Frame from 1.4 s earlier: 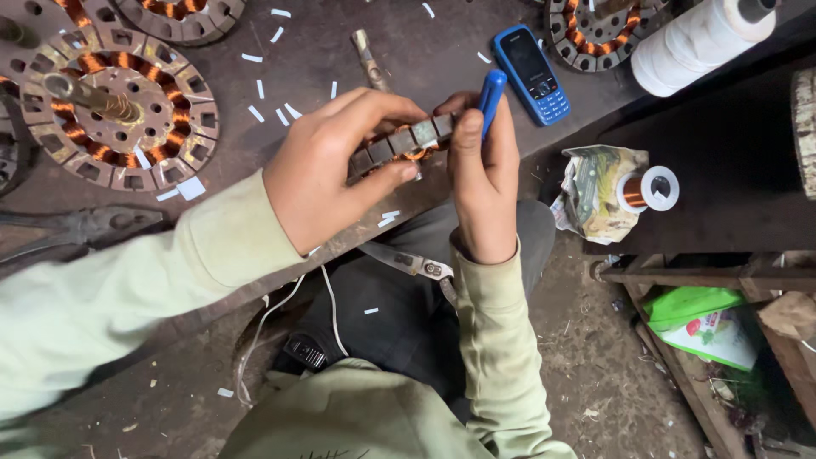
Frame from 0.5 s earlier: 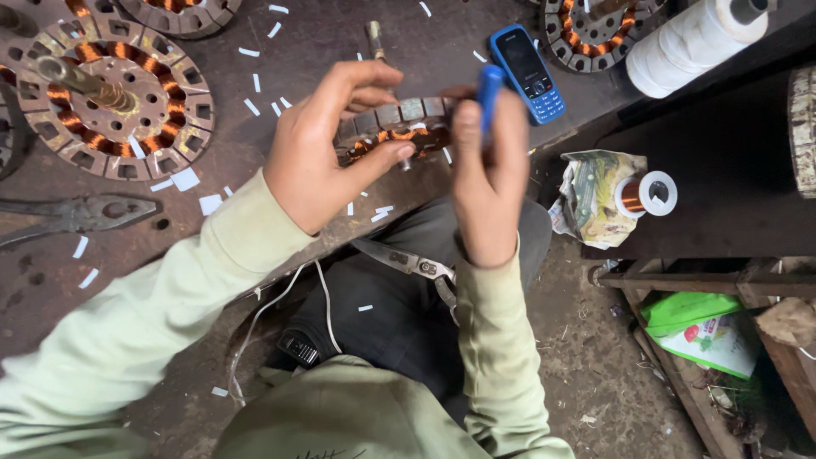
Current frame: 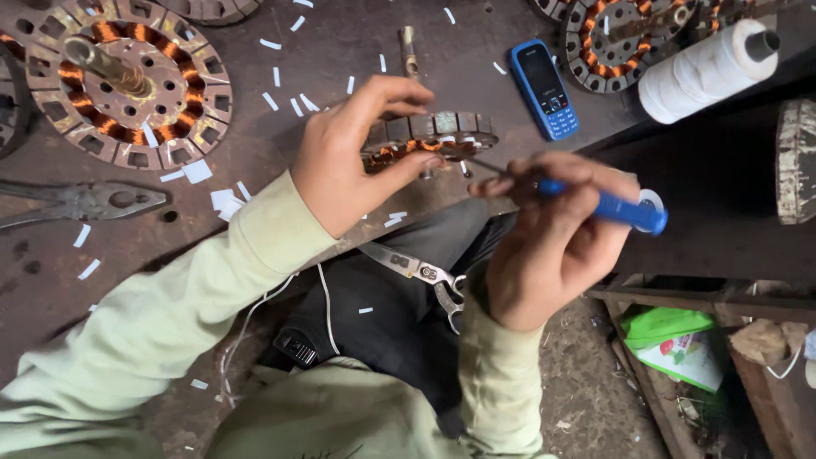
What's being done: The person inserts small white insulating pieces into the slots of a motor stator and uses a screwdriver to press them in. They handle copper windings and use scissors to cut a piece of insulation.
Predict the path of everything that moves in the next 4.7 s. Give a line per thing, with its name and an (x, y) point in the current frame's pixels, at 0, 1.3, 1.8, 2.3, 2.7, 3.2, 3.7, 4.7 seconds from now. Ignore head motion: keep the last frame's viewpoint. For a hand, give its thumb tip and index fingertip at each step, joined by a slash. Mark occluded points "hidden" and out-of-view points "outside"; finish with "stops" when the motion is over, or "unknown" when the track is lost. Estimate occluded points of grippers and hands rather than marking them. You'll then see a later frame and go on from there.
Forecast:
motor stator with copper windings and shaft: (426, 136) (426, 135) (426, 138) (426, 133) (427, 136) (426, 138) (430, 142) (436, 164)
blue-handled screwdriver: (555, 190) (417, 216) (509, 316) (454, 204) (447, 197) (473, 196) (480, 226) (483, 224)
left hand: (432, 161)/(421, 94) (426, 158)/(419, 96) (432, 162)/(415, 87) (412, 158)/(416, 83) (421, 162)/(420, 90) (427, 159)/(418, 89) (424, 165)/(426, 91) (435, 193)/(440, 146)
right hand: (585, 189)/(561, 174) (400, 230)/(400, 241) (496, 275)/(512, 279) (429, 153)/(444, 144) (436, 165)/(459, 161) (460, 168)/(475, 169) (452, 175)/(482, 165) (467, 197)/(466, 198)

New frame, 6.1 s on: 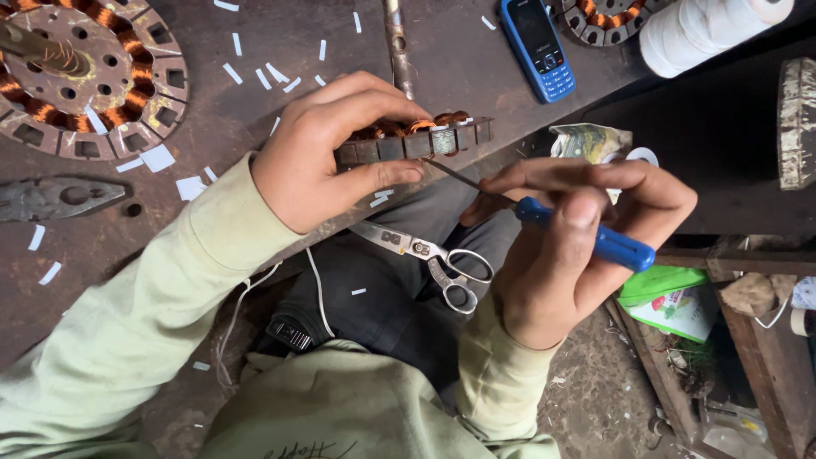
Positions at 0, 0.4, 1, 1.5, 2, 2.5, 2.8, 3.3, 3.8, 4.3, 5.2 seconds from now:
motor stator with copper windings and shaft: (414, 140) (410, 122) (415, 111) (413, 113) (412, 114) (415, 114) (418, 114) (421, 117) (417, 115) (421, 127) (417, 120)
blue-handled screwdriver: (535, 212) (498, 226) (445, 198) (435, 184) (414, 191) (420, 180) (414, 190) (422, 185) (419, 180) (425, 192) (468, 216)
left hand: (417, 180)/(422, 118) (413, 157)/(413, 97) (406, 146)/(406, 90) (405, 145)/(408, 92) (404, 147)/(403, 92) (407, 147)/(408, 91) (408, 145)/(412, 91) (413, 146)/(416, 95) (406, 145)/(410, 90) (417, 160)/(420, 105) (412, 154)/(413, 97)
right hand: (580, 201)/(596, 189) (525, 230)/(536, 217) (445, 211)/(449, 178) (435, 191)/(438, 168) (417, 194)/(409, 167) (418, 186)/(417, 159) (420, 190)/(408, 162) (426, 186)/(416, 159) (422, 188)/(415, 166) (429, 197)/(414, 181) (443, 163)/(453, 156)

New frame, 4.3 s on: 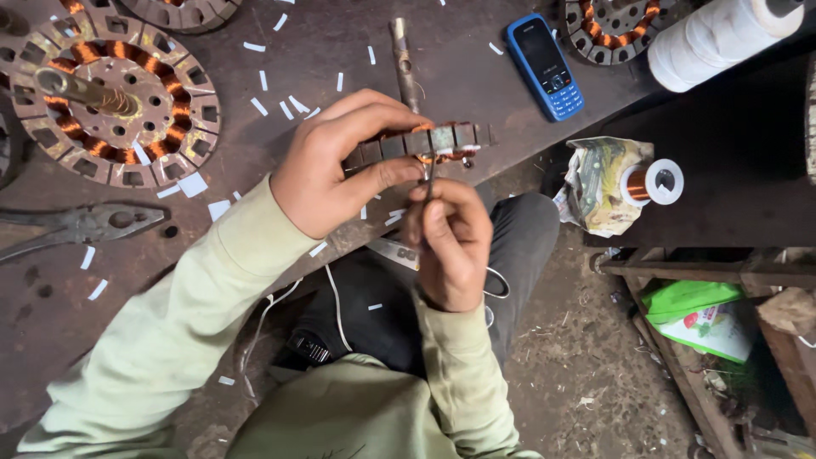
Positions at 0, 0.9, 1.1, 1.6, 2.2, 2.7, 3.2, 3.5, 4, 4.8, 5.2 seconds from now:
motor stator with copper windings and shaft: (420, 143) (416, 137) (418, 144) (422, 164) (426, 161) (418, 158) (410, 163) (408, 159) (399, 157) (405, 160) (410, 176)
blue-handled screwdriver: (427, 204) (466, 225) (484, 226) (495, 225) (482, 232) (467, 234) (463, 230) (459, 226) (455, 219) (470, 230) (505, 266)
left hand: (416, 174)/(419, 123) (412, 169)/(412, 117) (417, 175)/(416, 124) (415, 194)/(424, 144) (426, 188)/(431, 143) (403, 158)/(390, 144) (388, 171)/(390, 149) (384, 169)/(380, 150) (374, 139)/(366, 126) (393, 214)/(394, 158) (389, 229)/(409, 185)
right hand: (431, 209)/(417, 194) (440, 175)/(449, 168) (458, 180)/(466, 183) (444, 190)/(465, 192) (447, 196)/(468, 193) (441, 194)/(458, 190) (435, 191)/(452, 187) (432, 186)/(450, 182) (428, 183)/(446, 179) (435, 194)/(454, 185) (514, 281)/(506, 246)

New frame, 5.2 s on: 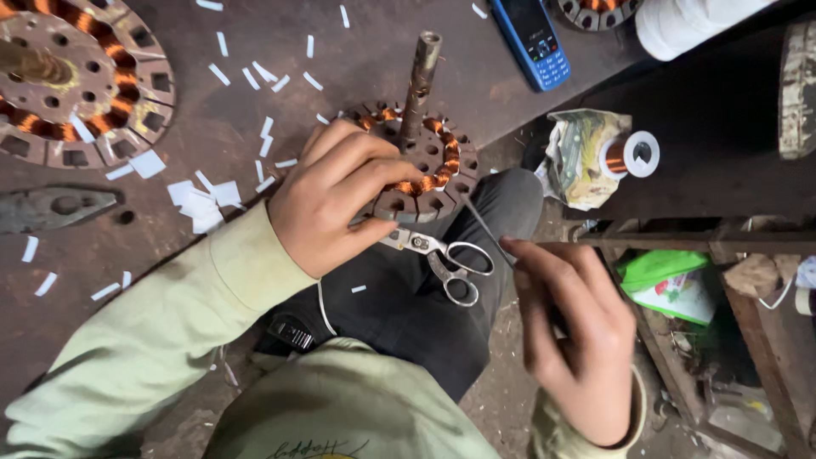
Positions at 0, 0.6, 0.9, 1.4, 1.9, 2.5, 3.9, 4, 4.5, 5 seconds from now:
blue-handled screwdriver: (513, 258) (487, 258) (474, 248) (466, 242) (463, 257) (460, 226) (463, 193) stops
left hand: (387, 217)/(410, 171) (391, 240)/(409, 184) (389, 233)/(411, 184) (383, 233)/(410, 186) (385, 235)/(410, 184) (382, 233)/(403, 190) (428, 207)/(431, 188) (424, 214)/(434, 187) (426, 207)/(429, 192) (418, 204)/(418, 181)
right hand: (521, 273)/(514, 238) (482, 254)/(476, 231) (473, 247)/(469, 227) (464, 238)/(456, 224) (459, 256)/(456, 239) (460, 229)/(456, 221) (451, 208)/(479, 197) (453, 206)/(480, 196) stops

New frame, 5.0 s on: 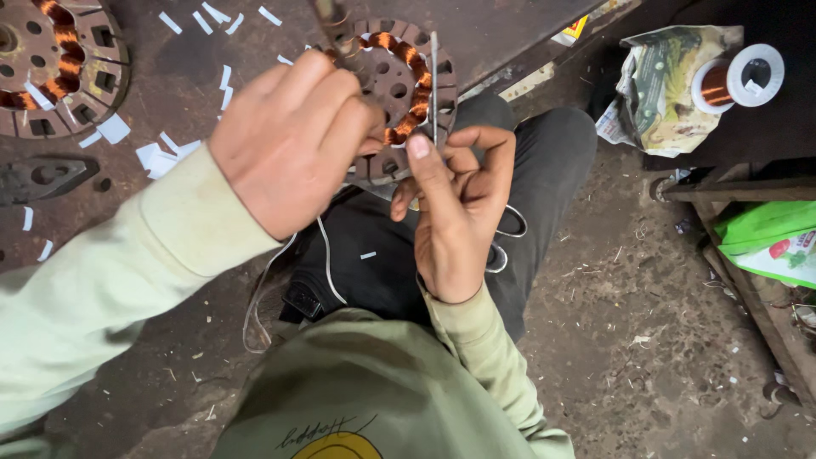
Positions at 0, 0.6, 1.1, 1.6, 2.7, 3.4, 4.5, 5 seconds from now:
motor stator with copper windings and shaft: (376, 97) (393, 93) (468, 98) outside (365, 28) outside (289, 45) (300, 47)
blue-handled screwdriver: (435, 134) (480, 116) (507, 105) (444, 1) (437, 3) (352, 46) (376, 82) (376, 79)
left hand: (373, 151)/(364, 121) (368, 160)/(362, 141) (439, 129)/(461, 109) (337, 48)/(348, 25) (222, 30)/outside (284, 60)/(276, 12) (273, 109)/(282, 81) (278, 64)/(263, 36)
right hand: (421, 149)/(457, 140) (431, 156)/(461, 148) (452, 92)/(463, 93) (410, 14)/(407, 28) (402, 30)/(404, 49) (337, 85)/(367, 92) (363, 98)/(396, 95) (358, 96)/(393, 96)

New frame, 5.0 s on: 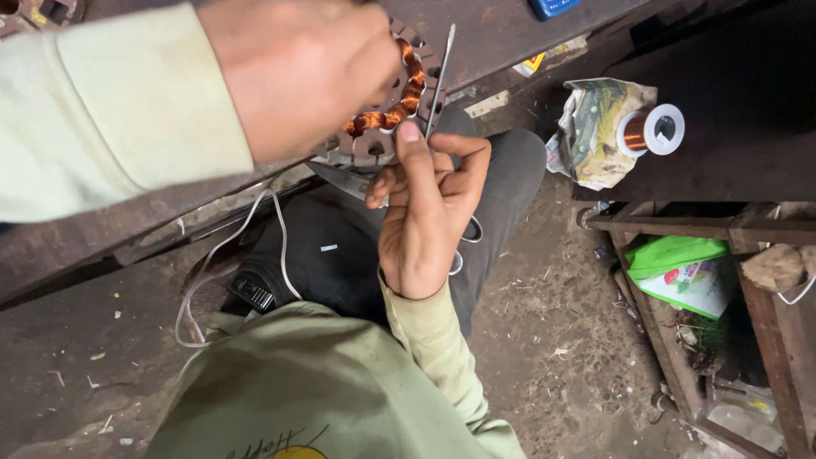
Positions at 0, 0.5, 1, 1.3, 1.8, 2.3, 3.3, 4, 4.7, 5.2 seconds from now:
motor stator with copper windings and shaft: (376, 92) (361, 85) (381, 62) (391, 39) (394, 22) (377, 30) (387, 36) (386, 40) (380, 45) (386, 48)
blue-handled screwdriver: (430, 125) (437, 145) (444, 167) (460, 152) (430, 147) outside outside outside outside outside
left hand: (358, 103)/(354, 80) (317, 165)/(359, 93) (355, 113)/(365, 51) (388, 73)/(383, 9) (401, 60)/outside (390, 65)/outside (379, 69)/outside (378, 73)/(391, 7) (375, 76)/(386, 12) (374, 75)/(396, 9)
right hand: (416, 137)/(439, 140) (429, 138)/(433, 146) (403, 164)/(424, 160) (410, 154)/(431, 123) (387, 149)/(387, 130) outside outside (419, 1)/outside (418, 19)/(415, 6) (422, 39)/(417, 22)

